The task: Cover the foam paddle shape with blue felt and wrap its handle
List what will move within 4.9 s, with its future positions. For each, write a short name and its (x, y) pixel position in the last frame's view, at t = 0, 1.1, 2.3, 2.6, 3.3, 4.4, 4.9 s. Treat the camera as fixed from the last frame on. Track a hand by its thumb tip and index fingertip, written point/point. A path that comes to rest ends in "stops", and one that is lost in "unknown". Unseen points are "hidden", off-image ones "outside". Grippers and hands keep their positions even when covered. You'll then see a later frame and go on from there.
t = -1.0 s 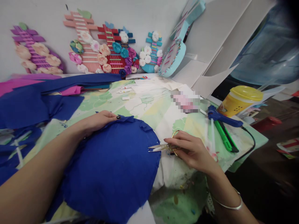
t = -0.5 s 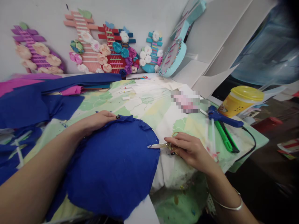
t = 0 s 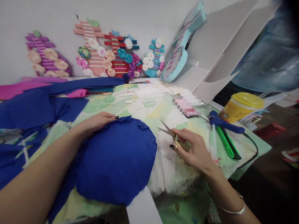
blue felt-covered foam paddle: (117, 163) (116, 154) (117, 149) (118, 149) (118, 151) (119, 159) hidden
small gold-handled scissors: (173, 136) (155, 127) (158, 124) (157, 125) (157, 125) (163, 116) (159, 119)
left hand: (124, 120)/(119, 125) (115, 120)/(111, 123) (115, 114)/(111, 118) (115, 114)/(111, 118) (116, 114)/(113, 118) (120, 118)/(115, 123) unknown
right hand: (174, 143)/(169, 132) (157, 131)/(153, 131) (161, 129)/(157, 126) (160, 130)/(156, 127) (160, 130)/(155, 128) (154, 123)/(159, 117) (151, 125)/(154, 117)

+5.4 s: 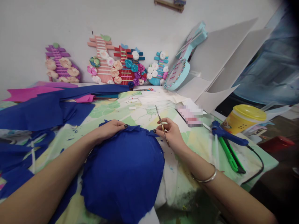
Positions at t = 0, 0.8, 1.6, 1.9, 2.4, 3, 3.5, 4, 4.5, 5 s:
blue felt-covered foam paddle: hidden (118, 164) (112, 170) (110, 172) (112, 176) (112, 176) (114, 170) (117, 161) (120, 161) (122, 160)
small gold-handled scissors: (162, 126) (160, 133) (160, 132) (160, 135) (156, 138) (156, 138) (164, 127) (159, 132) stops
right hand: (154, 131)/(159, 124) (160, 139)/(157, 136) (161, 139)/(158, 135) (160, 141)/(156, 137) (160, 143)/(151, 136) (159, 143)/(151, 137) (161, 133)/(160, 128) (161, 139)/(156, 134) (162, 138)/(156, 135) (160, 137)/(155, 135)

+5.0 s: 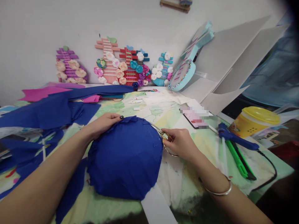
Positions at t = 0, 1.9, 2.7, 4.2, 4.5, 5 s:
blue felt-covered foam paddle: (126, 160) (124, 163) (123, 176) stops
left hand: (127, 120)/(122, 124) (125, 118)/(121, 124) (135, 128)/(130, 135) (137, 132)/(133, 137) stops
right hand: (164, 139)/(159, 136) (164, 137)/(160, 133) (159, 143)/(158, 134) (162, 141)/(156, 131) (159, 141)/(157, 130) (156, 142)/(154, 133)

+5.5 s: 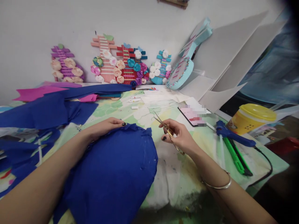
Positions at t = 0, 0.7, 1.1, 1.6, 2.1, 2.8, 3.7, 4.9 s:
blue felt-covered foam paddle: (114, 175) (110, 177) (110, 178) (116, 174) (114, 176) (108, 182) (109, 181) (118, 179)
small gold-handled scissors: (167, 131) (158, 140) (158, 140) (165, 130) (160, 133) (158, 139) (159, 137) (152, 132)
left hand: (127, 125)/(125, 132) (127, 127)/(122, 134) (127, 127)/(119, 134) (126, 124)/(122, 131) (126, 124)/(121, 131) (127, 128)/(123, 136) (126, 127)/(121, 135) (135, 128)/(134, 130)
right hand: (158, 138)/(160, 129) (158, 148)/(151, 138) (159, 147)/(152, 139) (162, 137)/(159, 129) (164, 141)/(156, 133) (166, 141)/(152, 135) (164, 141)/(155, 134) (149, 141)/(151, 134)

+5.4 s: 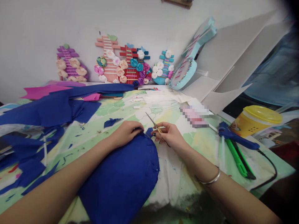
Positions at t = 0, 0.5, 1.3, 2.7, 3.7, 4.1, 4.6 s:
small gold-handled scissors: (156, 127) (160, 129) (159, 135) (163, 140) (156, 141) (156, 140) (157, 137)
right hand: (154, 135)/(154, 128) (157, 135)/(158, 132) (161, 141)/(160, 138) (166, 146)/(165, 145) (154, 147)/(156, 141) (153, 147)/(156, 140) (155, 146)/(158, 139)

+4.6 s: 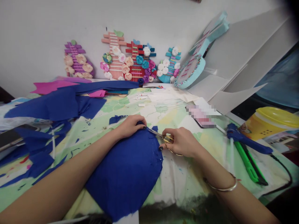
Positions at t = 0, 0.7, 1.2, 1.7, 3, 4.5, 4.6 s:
small gold-handled scissors: (163, 136) (158, 135) (158, 136) (158, 135) (157, 131) (154, 128) (154, 128)
left hand: (145, 126)/(146, 127) (146, 125)/(147, 127) (146, 125)/(147, 126) (144, 126)/(146, 123) (141, 125)/(142, 121) stops
right hand: (160, 145)/(163, 138) (155, 144)/(159, 137) (154, 145)/(159, 138) (155, 144)/(160, 137) (155, 140)/(157, 132) (155, 133)/(151, 128) (157, 132)/(150, 127)

